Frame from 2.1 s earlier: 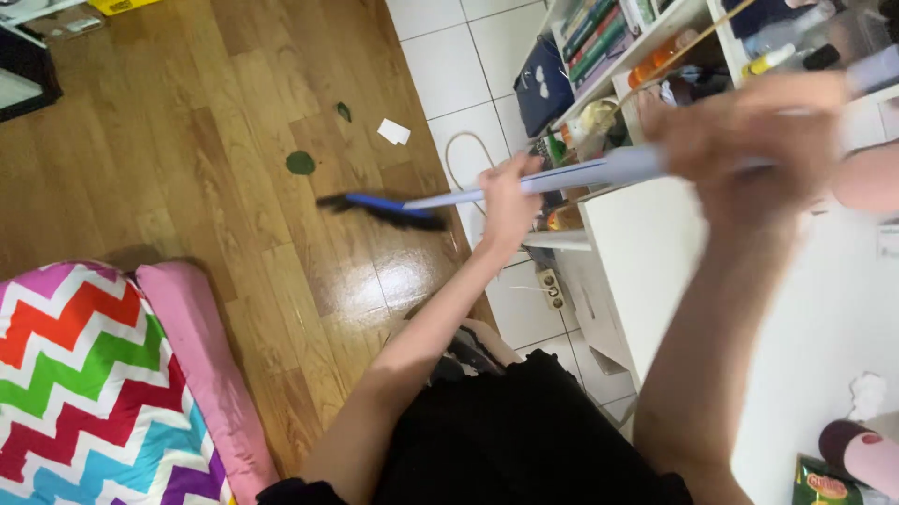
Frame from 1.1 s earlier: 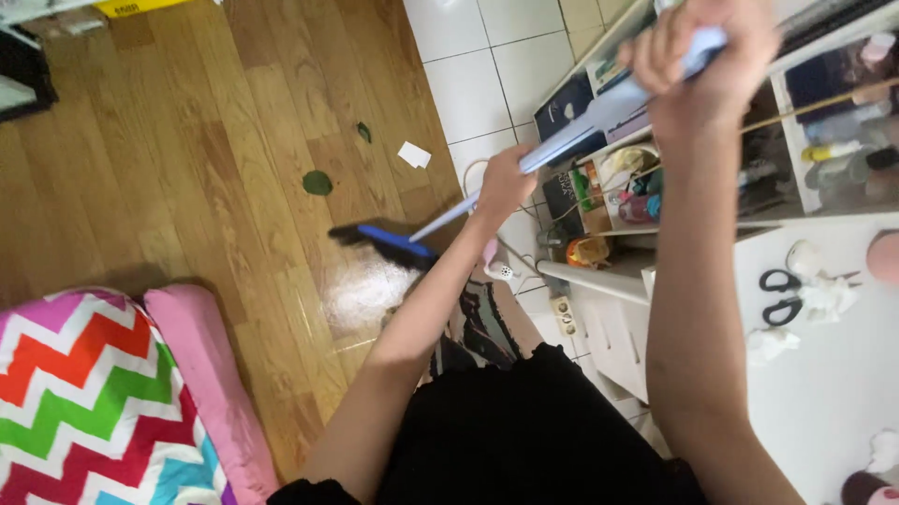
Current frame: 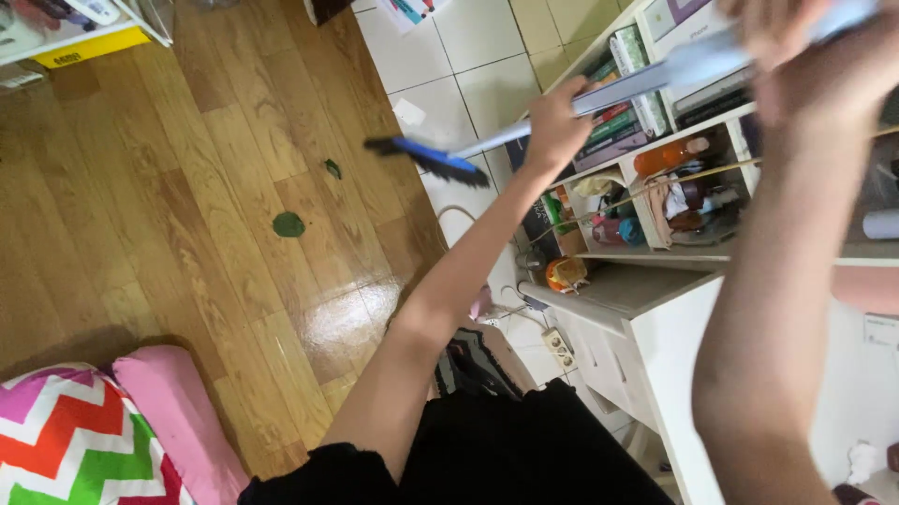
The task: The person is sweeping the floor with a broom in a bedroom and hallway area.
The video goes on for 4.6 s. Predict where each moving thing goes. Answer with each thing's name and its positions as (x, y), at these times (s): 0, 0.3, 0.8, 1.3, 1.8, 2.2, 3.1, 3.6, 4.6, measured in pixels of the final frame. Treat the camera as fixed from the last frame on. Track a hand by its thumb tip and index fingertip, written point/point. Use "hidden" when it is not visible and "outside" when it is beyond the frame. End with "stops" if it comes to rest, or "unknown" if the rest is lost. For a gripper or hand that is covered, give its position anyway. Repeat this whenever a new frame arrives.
blue broom with black bristles: (527, 128) (524, 210) (571, 114) (568, 133) outside (571, 60) (370, 257) (376, 328) (426, 344)
white paper scrap: (409, 112) (409, 112) (409, 112) (409, 112) outside (420, 101) stops
left hand: (593, 102)/(591, 99) (573, 175)/(577, 171) (611, 96)/(615, 80) (618, 117)/(616, 115) (634, 8)/outside (569, 55)/(567, 45) (402, 206)/(393, 214) (396, 294)/(394, 280) (430, 320)/(421, 317)
right hand: (822, 51)/(735, 108) (741, 38)/(706, 92) outside/(779, 25) outside/(765, 1) outside outside (431, 12)/(420, 49) (414, 222)/(405, 225) (417, 258)/(430, 265)

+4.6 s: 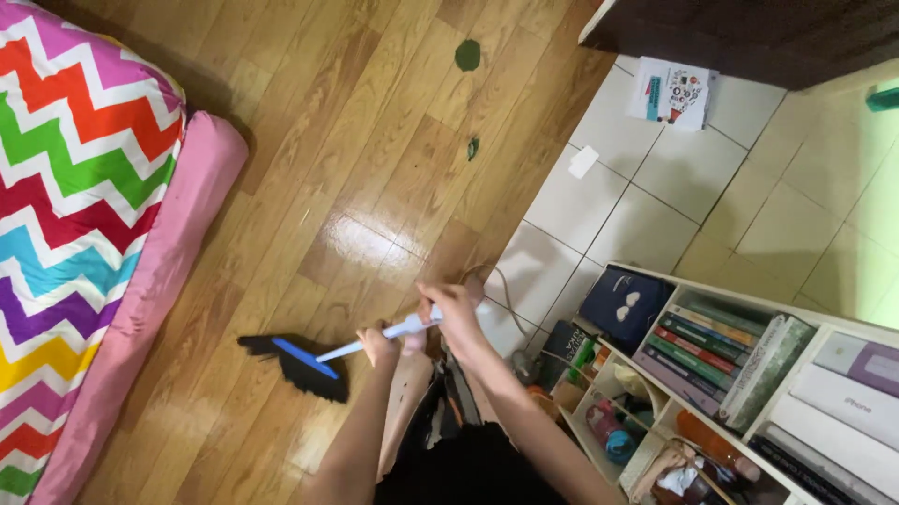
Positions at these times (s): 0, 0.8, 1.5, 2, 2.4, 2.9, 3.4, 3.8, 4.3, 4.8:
blue broom with black bristles: (368, 341) (335, 255) (405, 327) (359, 332) (132, 498) (167, 475) (260, 397) (276, 437) (320, 300) (290, 294)
left hand: (395, 323)/(393, 313) (404, 264)/(417, 254) (453, 326)/(461, 324) (418, 333)/(422, 321) (203, 443)/(203, 433) (243, 407)/(252, 398) (312, 386)/(315, 383) (330, 373)/(336, 380) (407, 265)/(400, 276) (353, 299)/(349, 297)
right hand: (427, 285)/(429, 300) (476, 306)/(451, 339) (495, 422)/(487, 428) (597, 379)/(599, 413) (155, 431)/(175, 430) outside (378, 333)/(380, 349) (263, 397)/(274, 417) (329, 380)/(322, 428) (427, 295)/(406, 300)

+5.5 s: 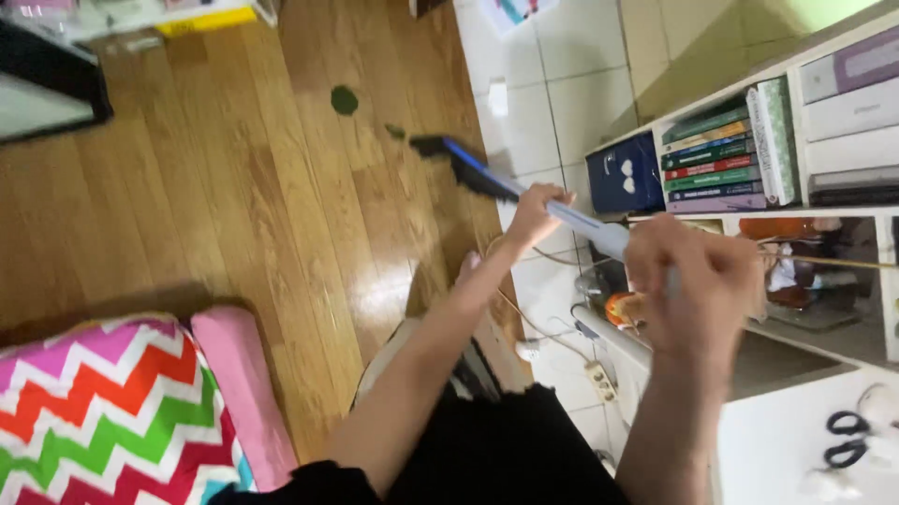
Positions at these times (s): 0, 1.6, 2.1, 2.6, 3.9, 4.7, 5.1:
blue broom with black bristles: (531, 199) (218, 222) (197, 217) (319, 186) (372, 16) (450, 9) (419, 30)
small narrow green leaf: (396, 132) (471, 15) stops
left hand: (573, 202)/(564, 211) (312, 241)/(312, 229) (277, 246)/(280, 230) (364, 210)/(370, 205) (404, 66)/(403, 72) (447, 80)/(461, 80) (421, 116)/(417, 109)
right hand: (674, 237)/(666, 286) (305, 170)/(321, 132) (281, 234)/(296, 231) (500, 204)/(497, 204) (489, 90)/(477, 98) (505, 116)/(489, 130) (463, 106)/(435, 96)

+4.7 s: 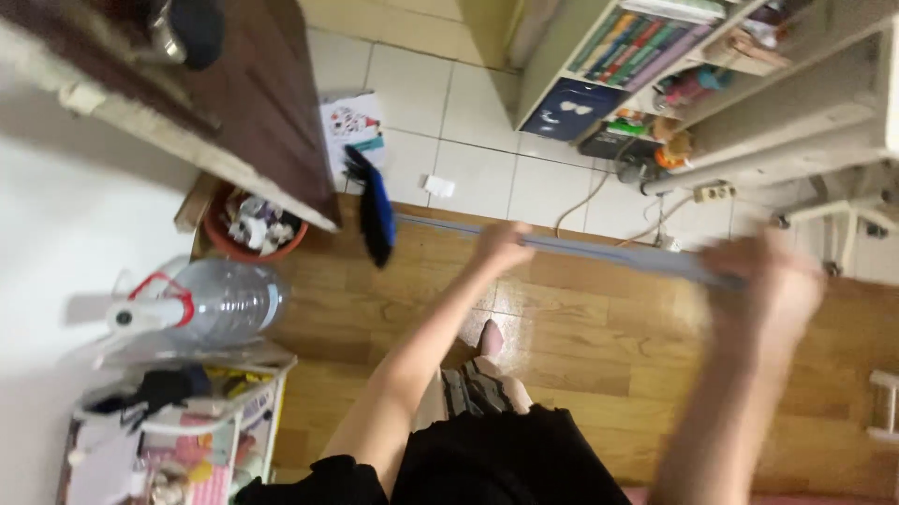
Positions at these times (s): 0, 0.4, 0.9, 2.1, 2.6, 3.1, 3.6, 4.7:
blue broom with black bristles: (499, 234) (514, 269) (470, 295) (620, 396) outside (501, 478) (494, 353) (509, 377)
left hand: (526, 254)/(527, 241) (536, 286)/(529, 287) (505, 299)/(500, 293) (682, 414)/(644, 397) outside (558, 481)/(550, 479) (483, 241)/(471, 244) (521, 313)/(505, 318)
right hand: (723, 253)/(723, 268) (724, 288)/(714, 309) (637, 313)/(621, 324) (618, 413)/(644, 368) (519, 503)/outside (471, 433)/(472, 436) (459, 319)/(459, 319) (472, 333)/(475, 333)

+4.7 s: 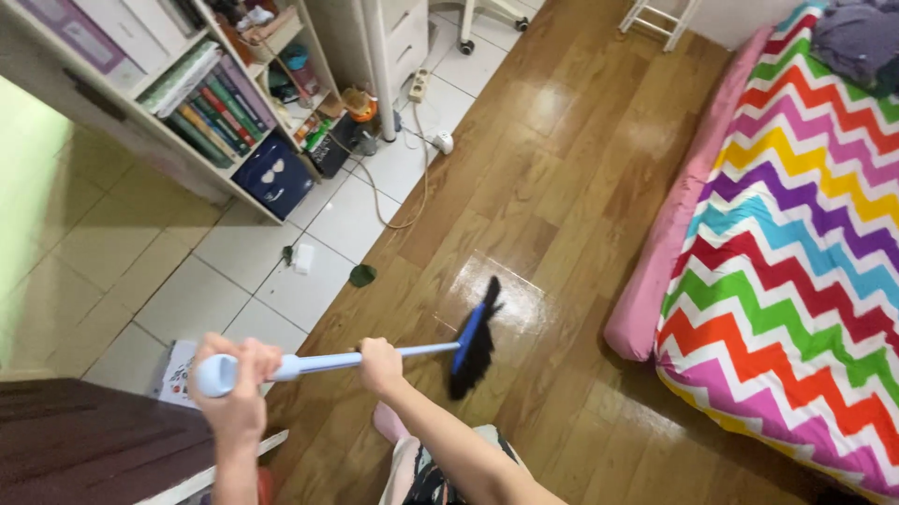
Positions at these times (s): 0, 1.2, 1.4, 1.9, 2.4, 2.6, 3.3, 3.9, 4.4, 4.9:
blue broom with black bristles: (379, 355) (315, 374) (292, 378) (327, 381) (368, 366) (479, 421) (186, 383) (349, 448) (218, 367) (315, 292)
round green leaf: (362, 275) (362, 275) (362, 275) (362, 275) (362, 275) (362, 275) (247, 307) (285, 286) stops
left hand: (250, 343)/(239, 361) (157, 385)/(151, 409) (90, 387)/(81, 415) (148, 360)/(209, 363) (192, 315)/(226, 328) (377, 365)/(384, 382) outside (193, 424)/(200, 446) outside/(3, 404) (51, 308)/(95, 334)
right hand: (358, 362)/(361, 359) (310, 372)/(318, 360) (289, 379)/(300, 363) (327, 356)/(343, 352) (363, 354)/(377, 355) (468, 402)/(477, 396) (207, 387)/(208, 387) (350, 452)/(356, 445) (227, 372)/(223, 373) (312, 323)/(311, 314)

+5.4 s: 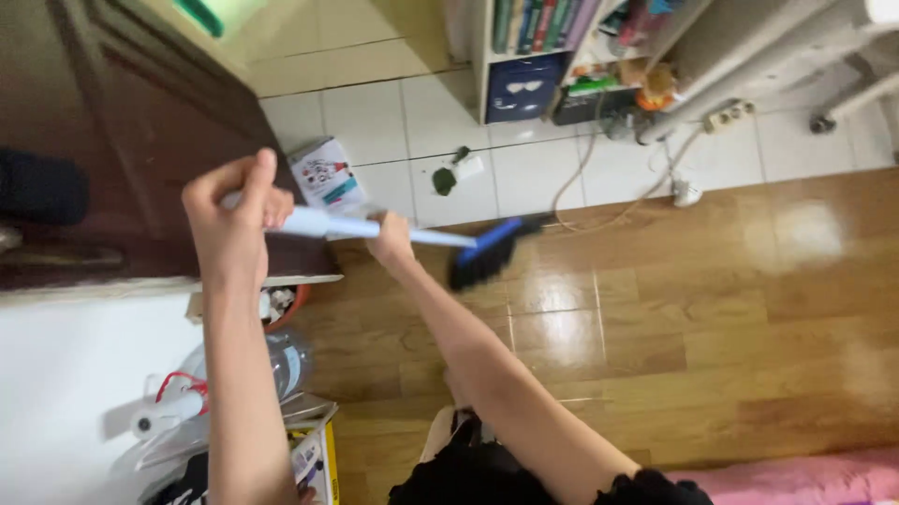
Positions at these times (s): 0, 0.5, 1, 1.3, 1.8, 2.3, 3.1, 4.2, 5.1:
blue broom with black bristles: (393, 233) (326, 150) (236, 79) (244, 14) outside (324, 65) (385, 251) (428, 168) (469, 158)
round green leaf: (444, 181) (444, 181) (306, 72) (326, 81) (341, 87) stops
small narrow green leaf: (461, 154) (461, 154) (461, 154) outside (338, 36) (366, 54) stops
white paper scrap: (469, 167) (469, 167) (321, 47) (339, 41) (356, 35) (366, 31) stops
left hand: (272, 156)/(270, 206) (8, 59)/(54, 108) outside outside outside (340, 67)/(348, 89) (393, 242)/(398, 251) (441, 144)/(435, 138) (479, 151)/(480, 159)
right hand: (370, 229)/(365, 226) (322, 182)/(326, 168) (250, 122)/(249, 114) (261, 62)/(259, 47) outside outside (397, 176)/(394, 182) outside outside/(421, 5)

